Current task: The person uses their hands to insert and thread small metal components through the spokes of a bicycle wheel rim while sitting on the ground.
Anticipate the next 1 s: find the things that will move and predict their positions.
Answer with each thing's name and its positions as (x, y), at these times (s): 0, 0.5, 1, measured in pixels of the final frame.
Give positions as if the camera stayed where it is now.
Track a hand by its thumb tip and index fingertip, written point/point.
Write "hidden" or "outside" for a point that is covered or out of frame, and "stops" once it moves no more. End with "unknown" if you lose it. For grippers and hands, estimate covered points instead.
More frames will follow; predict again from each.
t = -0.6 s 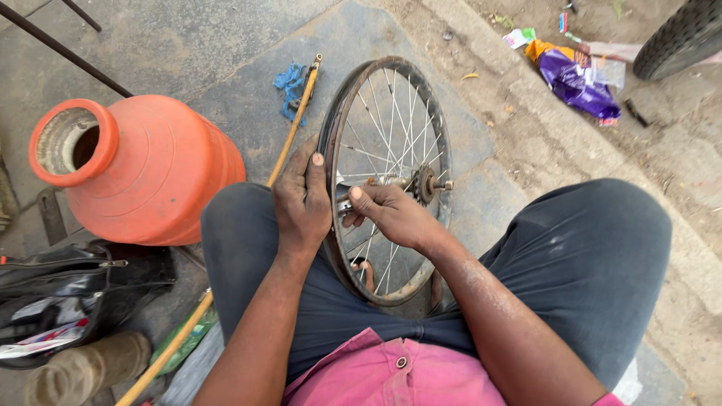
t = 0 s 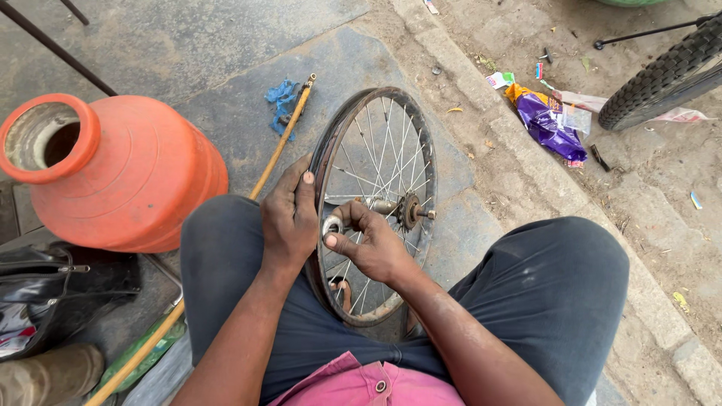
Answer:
spoked bicycle wheel rim: (373, 208) (372, 197) (411, 184)
small round metal spoke wrench: (332, 227) (403, 179) (652, 159)
left hand: (306, 176)/(310, 157) (321, 141)/(306, 136) (359, 196)/(339, 191)
right hand: (322, 245)/(330, 231) (394, 195)/(407, 173) (613, 178)/(641, 157)

